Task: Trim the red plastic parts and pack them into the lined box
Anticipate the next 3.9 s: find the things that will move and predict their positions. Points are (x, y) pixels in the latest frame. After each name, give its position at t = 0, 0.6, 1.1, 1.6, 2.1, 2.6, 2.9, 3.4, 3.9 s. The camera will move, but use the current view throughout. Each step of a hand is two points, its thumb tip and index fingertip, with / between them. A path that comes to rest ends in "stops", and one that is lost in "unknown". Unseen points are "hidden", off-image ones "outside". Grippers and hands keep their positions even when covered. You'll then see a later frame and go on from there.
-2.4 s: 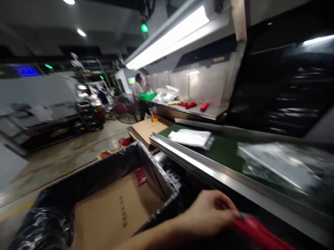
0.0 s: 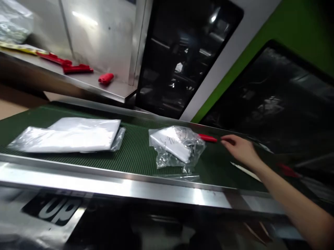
red plastic part: (208, 138) (247, 146) outside outside outside outside outside outside outside
small clear plastic bag: hidden hidden hidden hidden hidden hidden (201, 175) outside outside
right hand: (219, 141)/(221, 141) (274, 166)/(269, 162) unknown

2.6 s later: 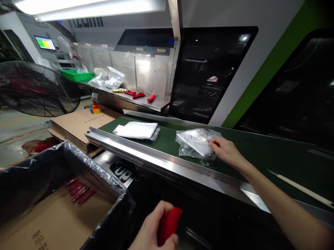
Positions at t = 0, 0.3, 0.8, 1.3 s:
red plastic part: (169, 225) (180, 197) (174, 213) (175, 228)
small clear plastic bag: hidden (207, 154) (195, 199) (195, 215)
left hand: (176, 239)/(174, 222) (197, 182)/(186, 178) (196, 198)/(182, 196) (199, 214)/(184, 207)
right hand: (206, 142)/(210, 147) (213, 149)/(212, 157) (206, 202)/(206, 200) (201, 217)/(204, 228)

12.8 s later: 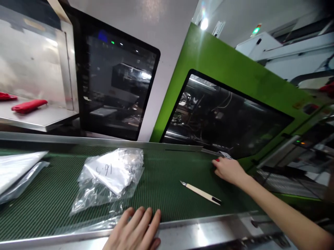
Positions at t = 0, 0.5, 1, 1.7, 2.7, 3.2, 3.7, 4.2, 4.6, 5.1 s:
red plastic part: (218, 160) (144, 213) outside hidden hidden hidden hidden hidden hidden hidden
trimming knife with pale handle: (201, 193) (201, 193) (195, 190) hidden hidden hidden hidden hidden hidden hidden
right hand: (213, 171)/(215, 165) (146, 225)/(140, 198) (192, 189)/(192, 186) unknown

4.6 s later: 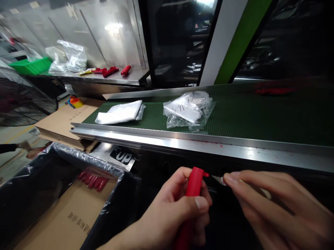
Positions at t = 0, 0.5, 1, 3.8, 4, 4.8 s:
red plastic part: (190, 207) (189, 211) (191, 213) (235, 91) stops
red plastic part: (273, 91) (273, 91) (273, 91) (296, 120) (247, 172) (198, 207)
trimming knife with pale handle: (250, 189) (243, 188) (240, 187) hidden hidden (248, 184)
left hand: (208, 204)/(202, 195) (202, 203)/(205, 194) (199, 197)/(208, 195) (294, 117)/(291, 100) (252, 149)/(248, 150) (202, 185)/(208, 187)
right hand: (244, 200)/(226, 183) (238, 196)/(222, 179) (239, 198)/(224, 187) unknown

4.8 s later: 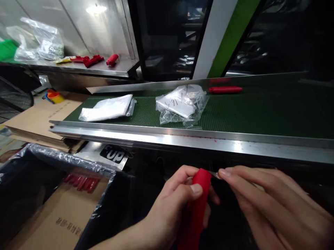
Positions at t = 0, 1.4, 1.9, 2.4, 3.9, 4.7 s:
red plastic part: (196, 210) hidden hidden (263, 205) (250, 219) (246, 227)
trimming knife with pale handle: (245, 182) outside hidden outside (286, 197) (282, 195)
right hand: (239, 193)/(222, 176) outside unknown

